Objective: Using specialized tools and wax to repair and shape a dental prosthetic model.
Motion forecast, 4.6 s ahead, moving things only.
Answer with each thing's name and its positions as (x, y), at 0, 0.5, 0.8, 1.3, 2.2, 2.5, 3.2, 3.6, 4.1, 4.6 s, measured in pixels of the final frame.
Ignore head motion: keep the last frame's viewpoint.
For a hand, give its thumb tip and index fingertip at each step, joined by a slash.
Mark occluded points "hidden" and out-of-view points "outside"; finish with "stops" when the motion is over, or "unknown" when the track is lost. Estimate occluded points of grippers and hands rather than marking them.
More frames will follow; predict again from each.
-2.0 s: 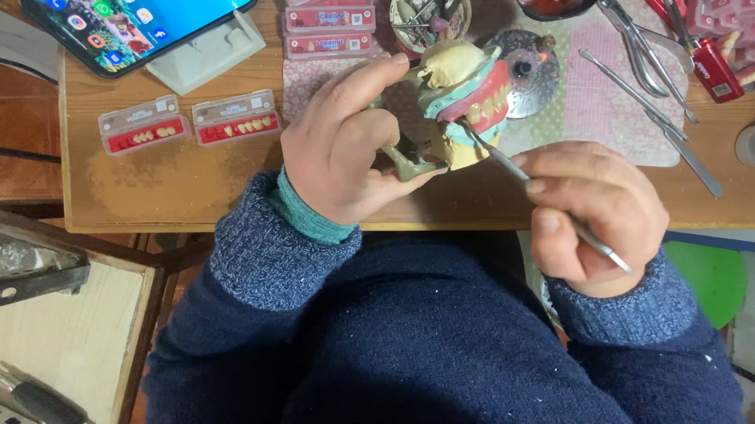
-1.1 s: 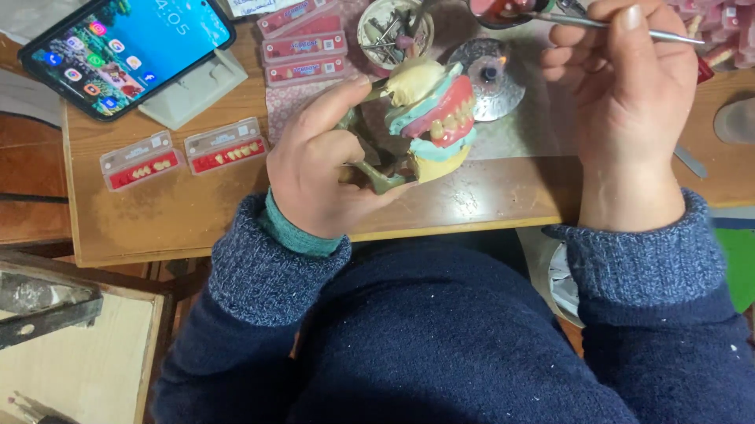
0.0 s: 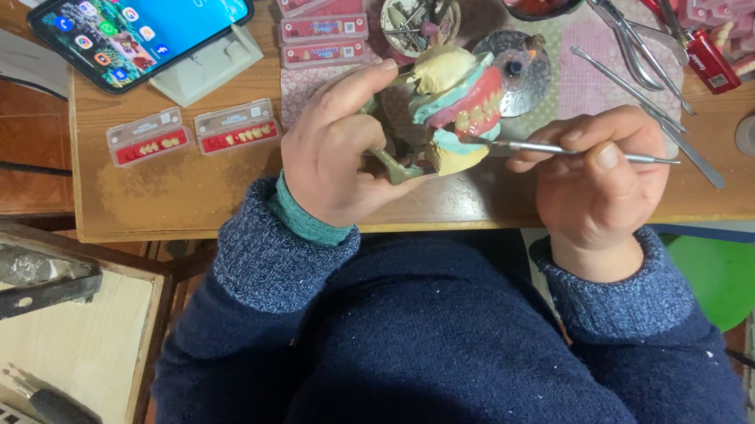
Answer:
metal wax spatula: (569, 151) (587, 142) (577, 139) (595, 141) (583, 165) (677, 44) (663, 74) (584, 143) (593, 149) (598, 150)
right hand: (609, 146)/(578, 147) (620, 137)/(591, 143) (621, 132)/(589, 141) (631, 137)/(601, 142) (612, 164)/(590, 159) (703, 58)/(673, 58) (708, 63)/(656, 80) (608, 140)/(585, 136) (621, 149)/(599, 141) (630, 143)/(609, 142)

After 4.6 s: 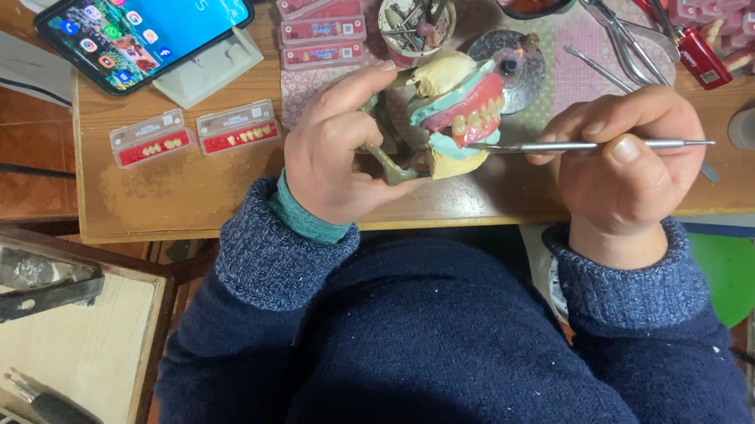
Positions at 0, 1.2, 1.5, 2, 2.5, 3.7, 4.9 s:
denture model on brass articulator: (444, 117) (455, 159) (461, 185) (443, 156) (404, 154) (420, 147) (427, 153)
metal wax spatula: (592, 146) (577, 107) (571, 118) (590, 122) (531, 165) (641, 27) (559, 161)
left hand: (431, 167)/(374, 129) (426, 211)/(382, 147) (424, 221)/(386, 162) (456, 229)/(356, 146) (460, 227)/(335, 123) (447, 197)/(391, 99) (449, 204)/(401, 111)
right hand: (623, 138)/(603, 138) (509, 236)/(569, 132) (470, 245)/(553, 175) (419, 232)/(532, 187) (419, 281)/(490, 218) (673, 28)/(639, 50) (591, 157)/(562, 165)

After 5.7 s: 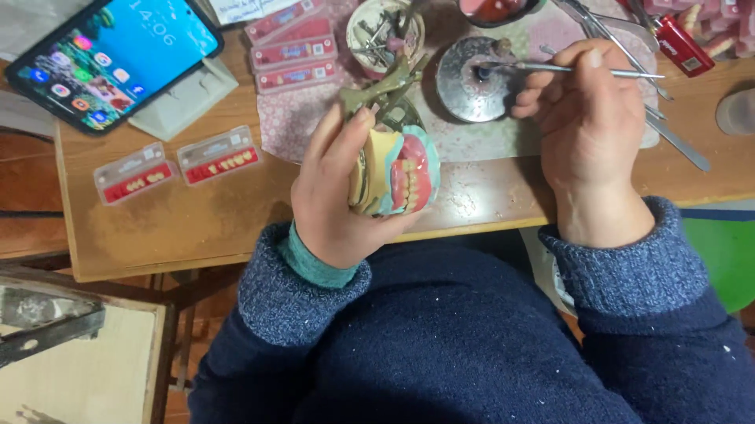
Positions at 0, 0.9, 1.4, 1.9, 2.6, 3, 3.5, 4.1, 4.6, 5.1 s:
metal wax spatula: (572, 69) (584, 71) (580, 74) (516, 149) (535, 123) (599, 25) (575, 100) (520, 174) (522, 174) (518, 156)
left hand: (420, 196)/(363, 114) (423, 203)/(373, 118) (423, 203)/(372, 117) (424, 216)/(369, 126) (428, 210)/(371, 125) (422, 204)/(371, 116) (426, 206)/(377, 127) (424, 211)/(377, 130) (424, 211)/(381, 127) (423, 217)/(374, 122)
right hand: (599, 61)/(569, 78) (609, 64)/(580, 82) (606, 69)/(575, 84) (551, 143)/(521, 160) (574, 113)/(534, 131) (627, 29)/(588, 40) (619, 94)/(576, 111) (539, 178)/(515, 168) (541, 182)/(515, 164) (551, 147)/(518, 156)

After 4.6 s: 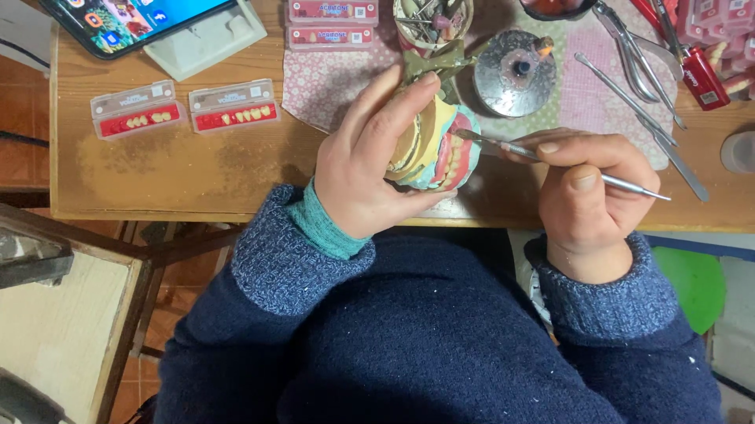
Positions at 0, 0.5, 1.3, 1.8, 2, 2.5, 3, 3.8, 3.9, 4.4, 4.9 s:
metal wax spatula: (562, 165) (555, 148) (622, 76) (620, 81) (623, 83) (627, 82) (626, 82) (547, 150) (549, 154) (556, 145) (556, 147)
left hand: (446, 192)/(425, 93) (444, 197)/(422, 85) (444, 190)/(409, 85) (446, 182)/(413, 81) (446, 184)/(413, 81) (445, 186)/(418, 74) (445, 178)/(420, 77) (448, 193)/(418, 87) (446, 193)/(416, 87) (445, 197)/(419, 88) (450, 195)/(421, 92)
right hand: (585, 175)/(553, 155) (592, 143)/(554, 148) (654, 73)/(616, 70) (651, 75)/(607, 85) (651, 78)/(607, 88) (658, 78)/(614, 86) (657, 77)/(614, 85) (586, 143)/(543, 155) (586, 145)/(546, 154) (594, 138)/(551, 148) (595, 137)/(549, 149)

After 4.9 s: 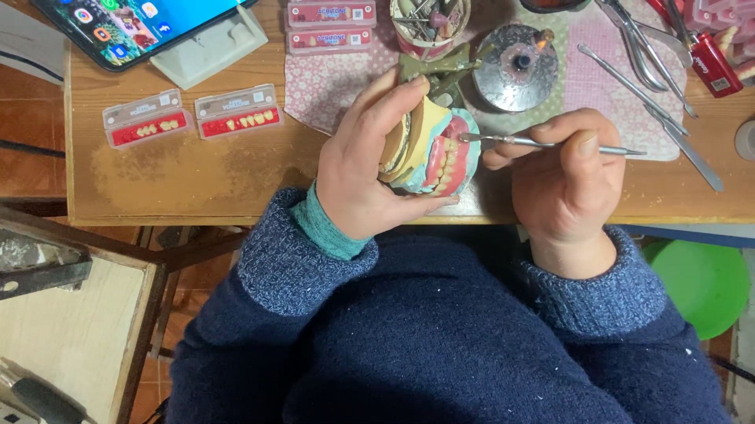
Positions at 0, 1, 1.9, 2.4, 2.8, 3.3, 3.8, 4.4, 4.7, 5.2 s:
metal wax spatula: (552, 145) (552, 141) (649, 14) (570, 133) (579, 130) (558, 126) (544, 143) (545, 157) (574, 139) (617, 77)
left hand: (447, 195)/(413, 93) (441, 198)/(409, 93) (445, 190)/(425, 89) (448, 197)/(429, 100) (448, 193)/(431, 100) (450, 191)/(428, 102) (449, 195)/(416, 95) (444, 202)/(413, 89) (441, 201)/(410, 86) (449, 193)/(403, 83)
right hand: (590, 133)/(545, 146) (593, 134)/(547, 147) (677, 9)/(635, 23) (606, 117)/(559, 131) (593, 128)/(557, 136) (598, 116)/(557, 138) (587, 137)/(547, 150) (584, 152)/(543, 161) (607, 130)/(565, 137) (647, 69)/(603, 71)

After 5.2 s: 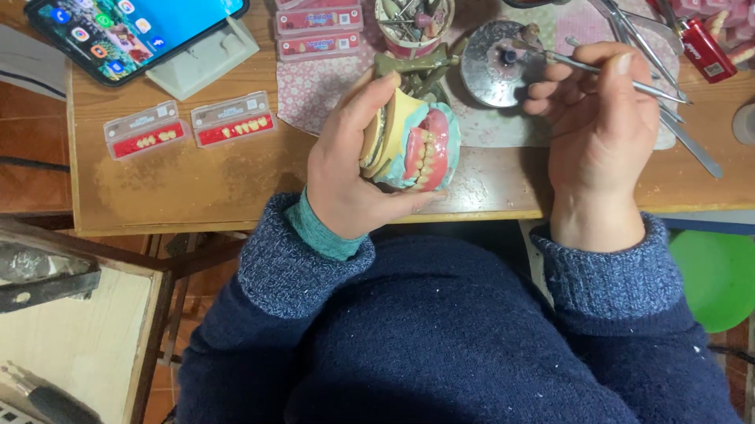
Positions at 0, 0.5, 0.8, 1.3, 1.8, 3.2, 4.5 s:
metal wax spatula: (599, 73) (600, 76) (600, 77) (601, 89) (529, 159) (603, 76) (603, 67)
left hand: (438, 194)/(383, 88) (436, 192)/(385, 86) (436, 191)/(386, 85) (433, 196)/(386, 87) (436, 200)/(382, 87) (432, 201)/(379, 83) (437, 209)/(399, 81)
right hand: (627, 64)/(586, 68) (631, 67)/(585, 76) (631, 71)/(586, 80) (620, 87)/(582, 96) (560, 153)/(519, 157) (634, 73)/(594, 79) (631, 61)/(593, 69)

